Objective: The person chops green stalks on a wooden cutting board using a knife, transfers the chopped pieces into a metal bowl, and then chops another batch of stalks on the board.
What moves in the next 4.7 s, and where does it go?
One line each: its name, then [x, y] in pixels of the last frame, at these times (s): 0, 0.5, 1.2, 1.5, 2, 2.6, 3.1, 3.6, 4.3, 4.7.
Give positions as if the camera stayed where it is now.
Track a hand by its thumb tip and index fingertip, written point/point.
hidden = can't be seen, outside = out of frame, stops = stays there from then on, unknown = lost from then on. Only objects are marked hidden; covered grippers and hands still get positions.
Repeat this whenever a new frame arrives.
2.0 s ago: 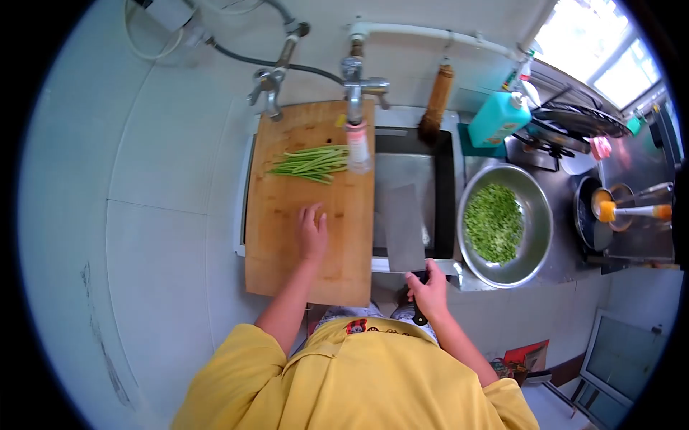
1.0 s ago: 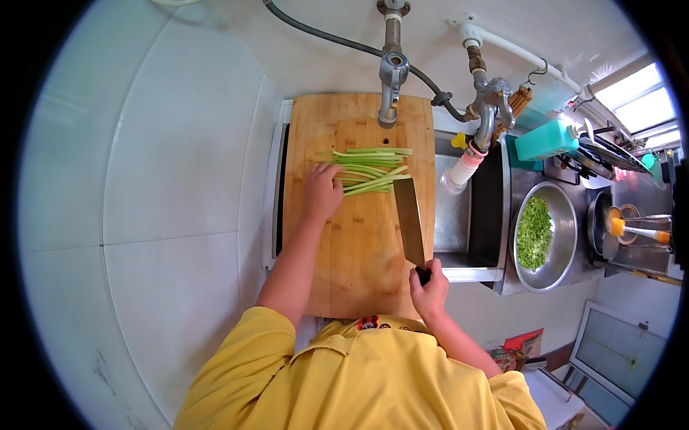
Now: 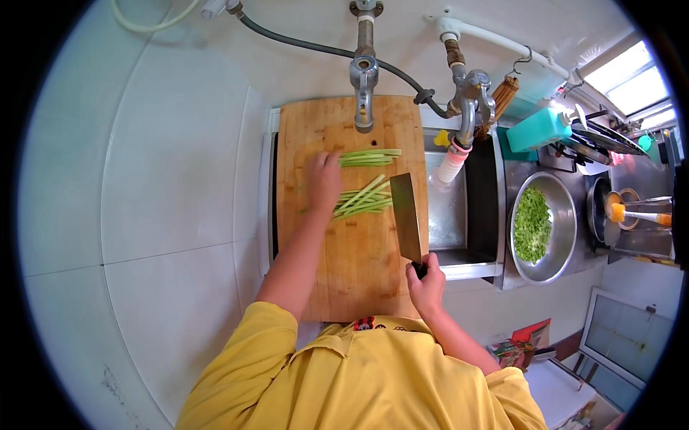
cleaver with black handle: [406, 223] [412, 224] [414, 226] [413, 226] [392, 245] [417, 221] [423, 230] [425, 240] [388, 266] [380, 260]
large bunch of green stalks: [362, 188] [364, 186] [370, 188] [369, 187] [360, 193] [360, 193] [363, 189] [362, 170] stops
small bunch of green stalks: hidden hidden hidden hidden [347, 153] [371, 241] [358, 263] [358, 263] [353, 268] [344, 261]
left hand: [341, 168]/[343, 161] [338, 172]/[338, 166] [365, 164]/[363, 158] [360, 170]/[361, 163] [342, 166]/[343, 154] [358, 241]/[362, 233] [347, 200]/[345, 176] [341, 212]/[338, 196] [355, 280]/[348, 255] [342, 273]/[338, 253]
right hand: [410, 266]/[421, 264] [413, 267]/[424, 267] [415, 269]/[426, 269] [415, 269]/[425, 268] [416, 280]/[422, 274] [425, 264]/[435, 262] [426, 269]/[433, 272] [427, 280]/[436, 282] [394, 305]/[404, 301] [383, 300]/[393, 295]

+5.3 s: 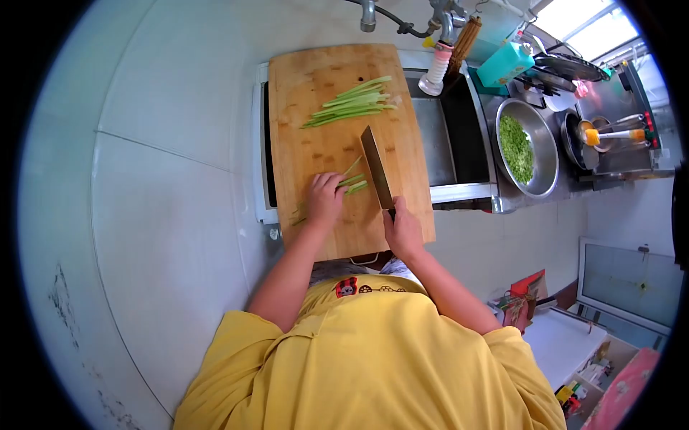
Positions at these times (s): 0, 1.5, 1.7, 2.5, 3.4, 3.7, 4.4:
cleaver with black handle: [378, 172] [368, 173] [370, 175] [369, 170] [357, 161] stops
right hand: [385, 213]/[393, 204] [381, 214]/[388, 206] [378, 213]/[387, 207] [380, 209]/[387, 205] [376, 200]/[378, 192] stops

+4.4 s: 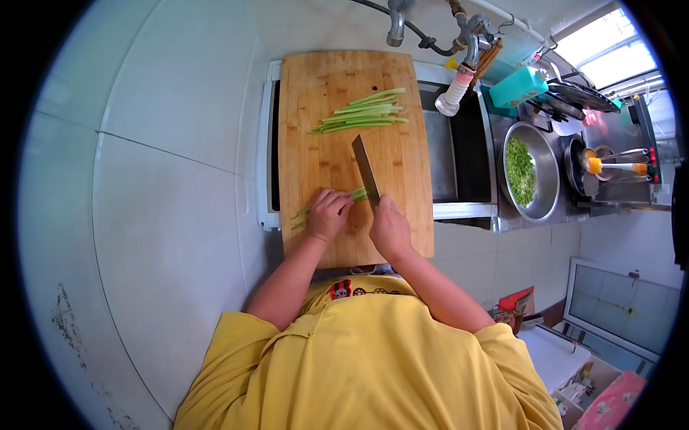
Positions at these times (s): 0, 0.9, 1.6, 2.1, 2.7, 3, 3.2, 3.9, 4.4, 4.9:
left hand: [349, 202]/[349, 199] [348, 201]/[349, 199] [348, 201]/[349, 198] [348, 201]/[348, 200] [348, 201]/[350, 197] [346, 202]/[348, 200] [346, 202]/[349, 199] [360, 196]/[360, 190] stops

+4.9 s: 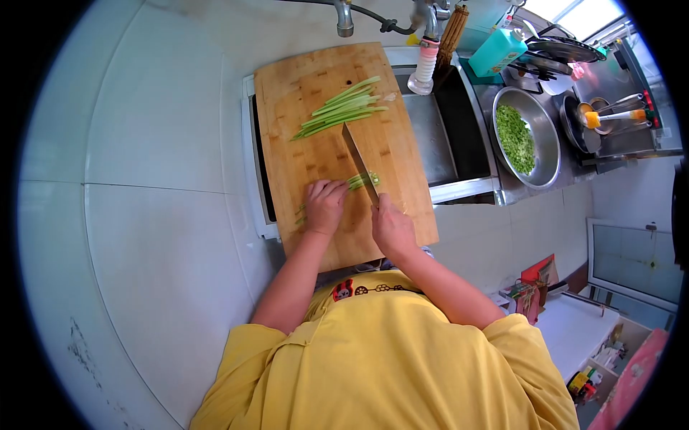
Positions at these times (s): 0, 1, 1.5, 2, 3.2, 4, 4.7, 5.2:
right hand: [373, 209]/[382, 207] [366, 210]/[374, 202] [366, 208]/[375, 206] [362, 205]/[370, 198] [375, 211]/[385, 204] [366, 210]/[375, 203] [365, 204]/[375, 198] [362, 209]/[371, 205]

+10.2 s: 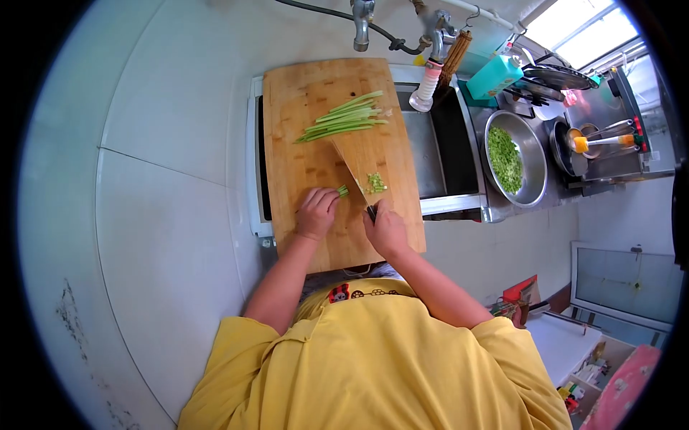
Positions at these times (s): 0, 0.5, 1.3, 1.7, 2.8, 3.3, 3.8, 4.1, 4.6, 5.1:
cleaver with black handle: [351, 176] [351, 170] [335, 167] [344, 163] [334, 169] [341, 175] [339, 173] [335, 175] [333, 175] [358, 167]
right hand: [365, 213]/[378, 210] [363, 207]/[373, 214] [353, 203]/[364, 212] [360, 199]/[364, 210] [353, 202]/[362, 211] [360, 211]/[366, 222] [359, 210]/[366, 223] [354, 212]/[363, 222] [351, 211]/[362, 220] [373, 204]/[380, 215]

